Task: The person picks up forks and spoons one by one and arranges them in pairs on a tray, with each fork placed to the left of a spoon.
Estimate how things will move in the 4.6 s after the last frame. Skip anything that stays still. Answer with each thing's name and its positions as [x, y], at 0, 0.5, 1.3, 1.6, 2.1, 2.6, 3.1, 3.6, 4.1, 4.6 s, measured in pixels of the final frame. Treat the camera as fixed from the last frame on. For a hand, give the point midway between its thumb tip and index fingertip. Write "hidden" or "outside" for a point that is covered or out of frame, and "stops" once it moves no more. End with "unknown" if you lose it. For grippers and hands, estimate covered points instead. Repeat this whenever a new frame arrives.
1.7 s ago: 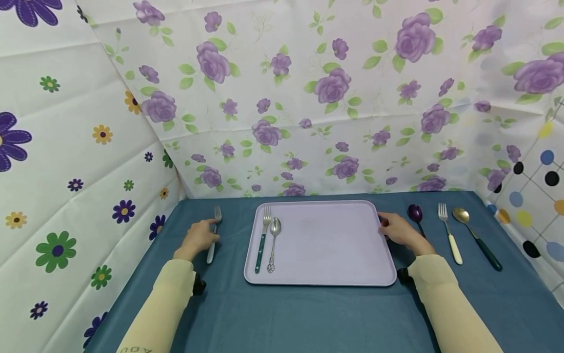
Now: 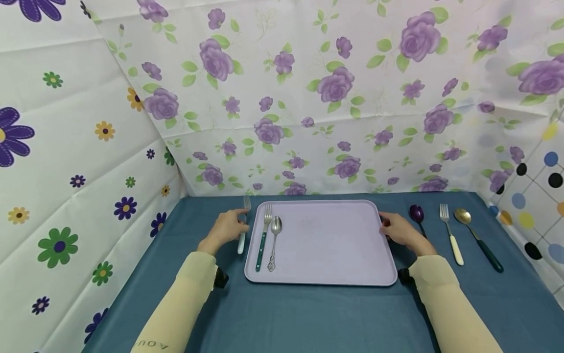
fork with light blue handle: [244, 225] [262, 224] [285, 228] [291, 233] [298, 238] stops
left hand: [246, 217] [261, 215] [284, 221] [291, 224] [298, 231] [300, 237] [300, 235] [297, 228] [282, 217] [264, 213]

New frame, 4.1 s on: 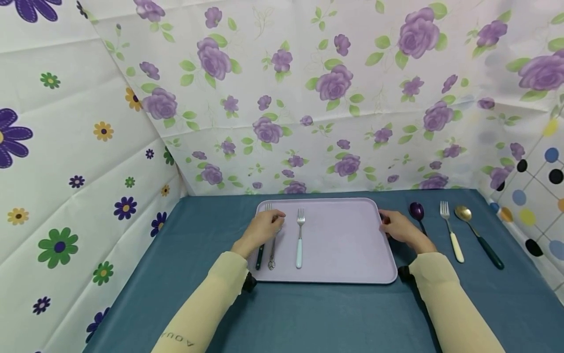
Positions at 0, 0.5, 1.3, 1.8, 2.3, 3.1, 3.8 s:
left hand: [281, 216] [264, 212] [253, 216] [253, 221] stops
right hand: [374, 218] [373, 218] [374, 218] [373, 218] [373, 219] [376, 219] [388, 213]

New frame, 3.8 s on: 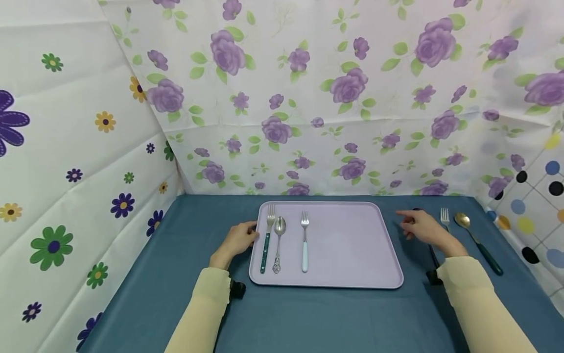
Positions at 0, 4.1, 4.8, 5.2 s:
gold spoon with dark green handle: [478, 242] hidden [415, 221] [400, 222]

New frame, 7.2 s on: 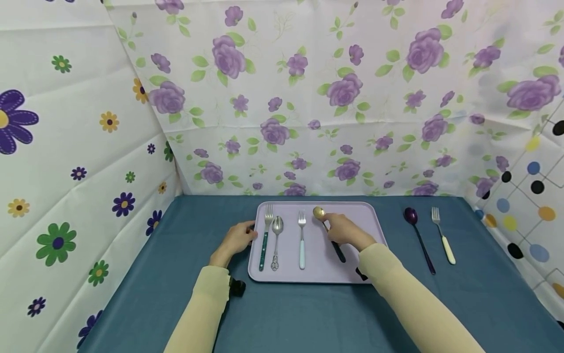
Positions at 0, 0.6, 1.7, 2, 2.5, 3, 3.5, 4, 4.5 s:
gold spoon with dark green handle: [330, 233] [322, 237] [315, 239] stops
right hand: [323, 226] [316, 230] [311, 233] [311, 236] [314, 223] [328, 214] [346, 212] [365, 208] [385, 208]

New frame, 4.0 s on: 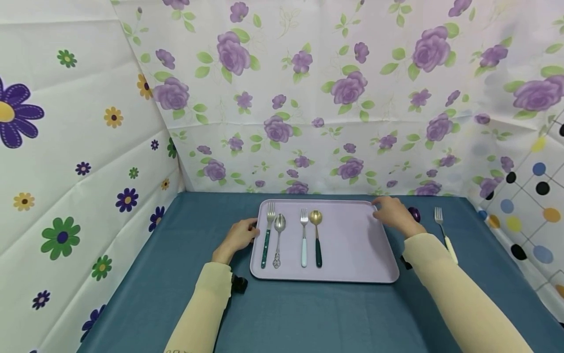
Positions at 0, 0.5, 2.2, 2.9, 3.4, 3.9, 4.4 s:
fork with cream handle: [446, 236] [446, 236] hidden hidden hidden [435, 230] [422, 227]
right hand: [367, 207] [387, 207] unknown

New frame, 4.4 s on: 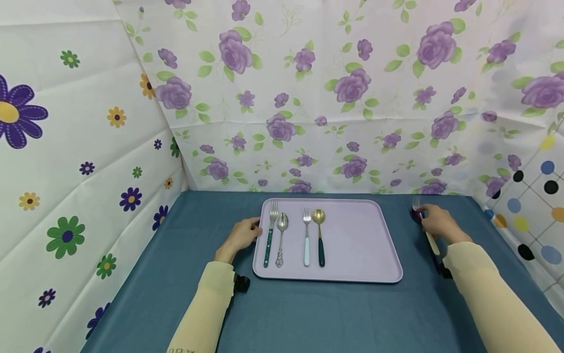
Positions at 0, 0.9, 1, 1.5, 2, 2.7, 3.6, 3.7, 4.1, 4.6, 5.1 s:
fork with cream handle: [426, 227] [404, 225] [402, 225] [388, 225] [375, 229] [359, 231] [351, 235] [350, 235] [347, 236] stops
right hand: [415, 215] [393, 215] [391, 215] [378, 215] [365, 218] [351, 222] [343, 226] [343, 227] [341, 230] stops

